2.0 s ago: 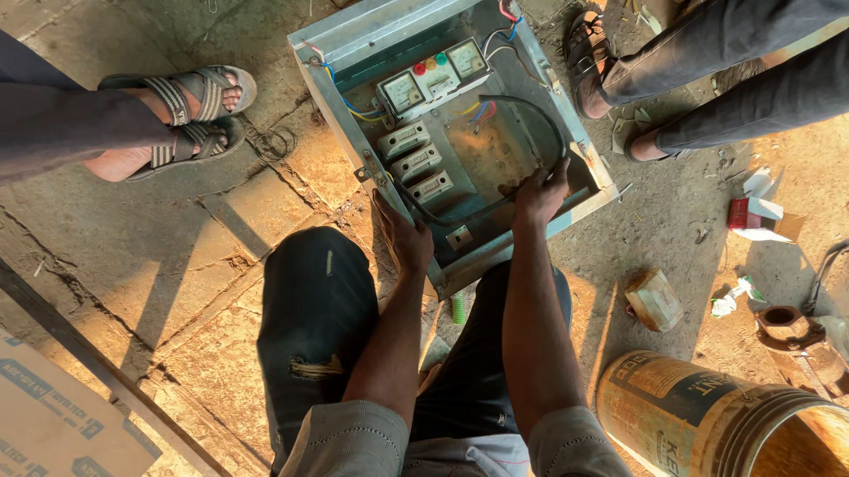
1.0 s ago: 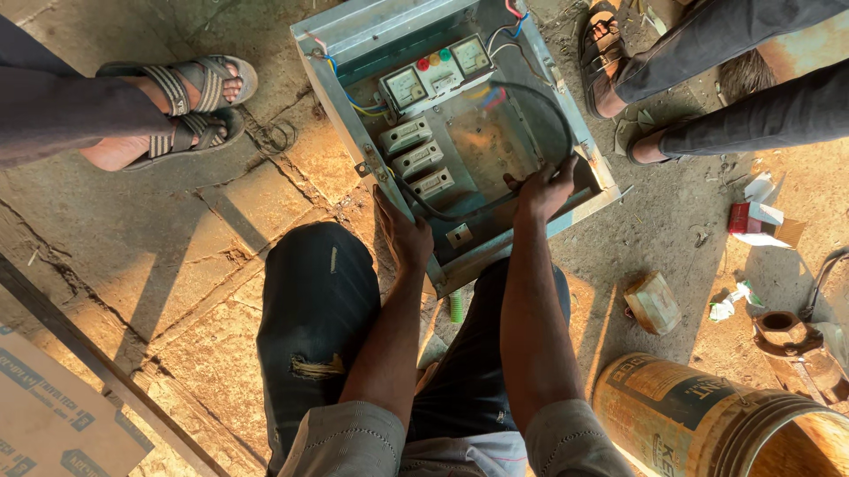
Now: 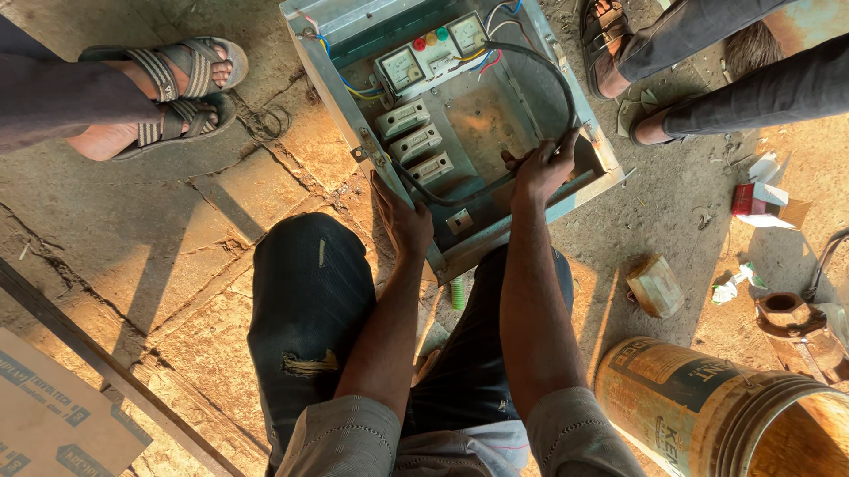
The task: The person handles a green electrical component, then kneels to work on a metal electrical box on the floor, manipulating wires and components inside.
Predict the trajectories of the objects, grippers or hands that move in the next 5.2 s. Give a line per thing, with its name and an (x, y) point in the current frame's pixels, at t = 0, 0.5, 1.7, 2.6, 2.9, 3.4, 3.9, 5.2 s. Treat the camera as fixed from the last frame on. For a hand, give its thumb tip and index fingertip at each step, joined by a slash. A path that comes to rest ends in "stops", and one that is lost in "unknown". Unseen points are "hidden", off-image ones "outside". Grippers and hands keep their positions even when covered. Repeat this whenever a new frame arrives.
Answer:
black cable with coloured wire ends: (568, 134) (553, 130) (538, 136) (537, 133) (543, 125) (546, 122) (547, 127) (528, 136)
right hand: (552, 145)/(577, 125) (541, 140)/(565, 114) (540, 136)/(553, 112) (534, 127)/(552, 106) (539, 121)/(556, 102) (543, 120)/(557, 102) (543, 122)/(554, 106) (510, 150)/(530, 114)

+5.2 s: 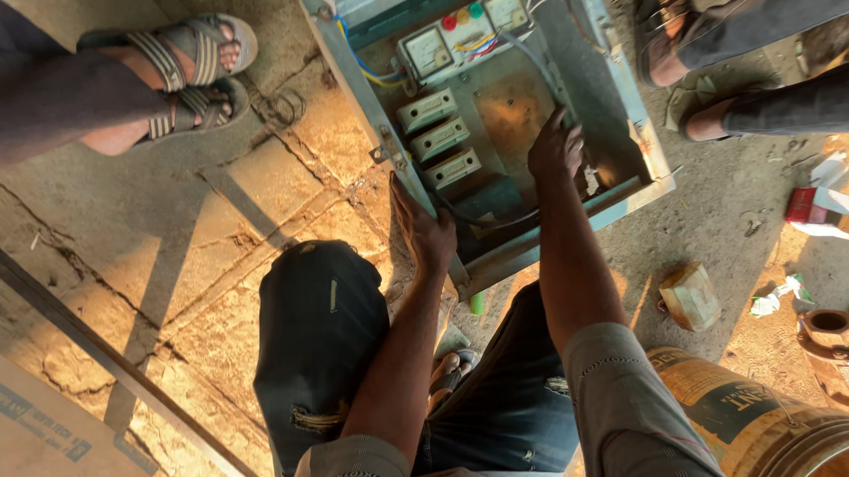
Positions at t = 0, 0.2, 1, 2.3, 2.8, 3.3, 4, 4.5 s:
black cable with coloured wire ends: (565, 131) (563, 129) (549, 126) (552, 131) (550, 145) (555, 134) (576, 151) (559, 196)
left hand: (436, 207)/(391, 175) (437, 205)/(391, 174) (435, 211)/(390, 175) (436, 209)/(391, 175) (436, 210)/(391, 176) (435, 208)/(390, 176) (458, 168)/(456, 155) (448, 165)/(445, 161)
right hand: (543, 145)/(570, 106) (548, 142)/(571, 108) (536, 131)/(547, 117) (539, 134)/(548, 121) (540, 132)/(552, 115) (544, 133)/(560, 112) (566, 145)/(581, 137) (542, 189)/(574, 161)

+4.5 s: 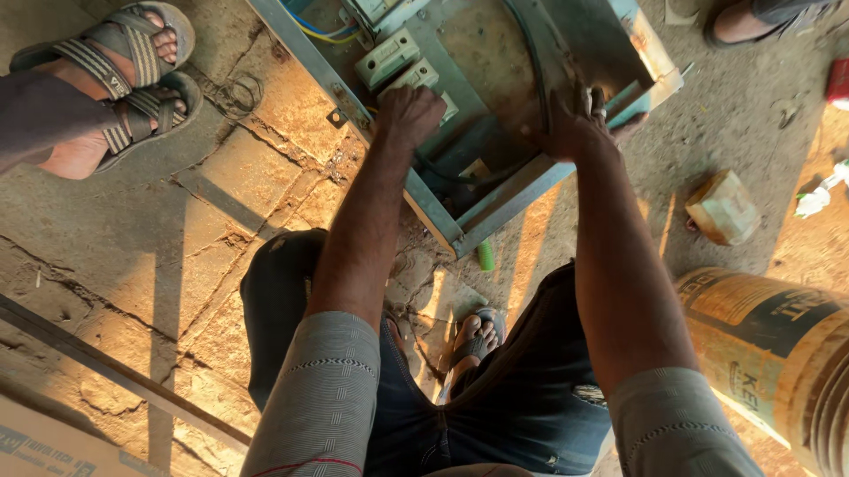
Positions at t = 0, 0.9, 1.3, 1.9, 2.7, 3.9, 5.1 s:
black cable with coloured wire ends: (547, 127) (527, 108) stops
white ceramic fuse carrier: (446, 107) (404, 111) (407, 106) (408, 104) (410, 113) hidden hidden
left hand: (420, 120)/(417, 117) (384, 48)/outside (379, 48)/(356, 13) (382, 47)/(363, 28) (385, 52)/(367, 38) (379, 50)/(366, 47) (378, 54)/(366, 56)
right hand: (526, 123)/(557, 84) (421, 98)/(479, 76) (424, 106)/(450, 104) (427, 113)/(463, 108) (431, 109)/(476, 105) outside outside

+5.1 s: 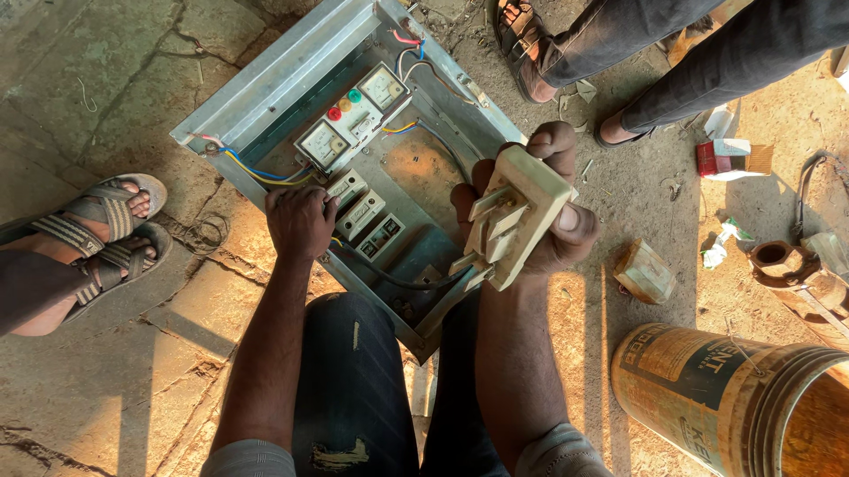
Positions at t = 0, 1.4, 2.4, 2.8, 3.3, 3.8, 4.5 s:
white ceramic fuse carrier: (520, 219) (520, 215) (536, 217) (538, 219) (541, 222) (547, 216) (551, 217)
right hand: (565, 215)/(541, 155) (565, 209)/(544, 153) (550, 168)/(527, 141) (556, 170)/(529, 145) (550, 177)/(529, 145) (541, 184)/(535, 149) (550, 188)/(539, 148)

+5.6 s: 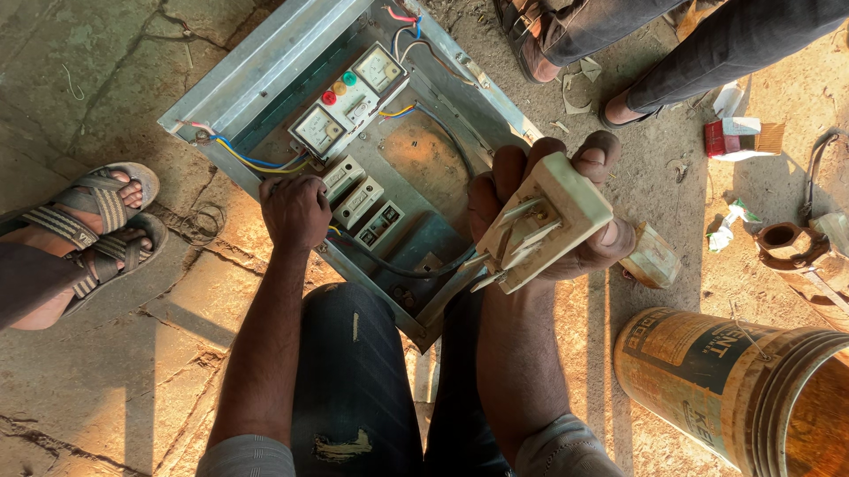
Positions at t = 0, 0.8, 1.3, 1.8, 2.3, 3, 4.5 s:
white ceramic fuse carrier: (544, 223) (427, 146) (381, 212) (440, 139) (469, 177) (406, 188) (382, 226)
right hand: (606, 220)/(584, 165) (453, 124)/(447, 110) (384, 185)/(398, 177) (445, 107)/(413, 96) (485, 124)/(441, 94) (404, 165)/(412, 152) (375, 228)/(411, 201)

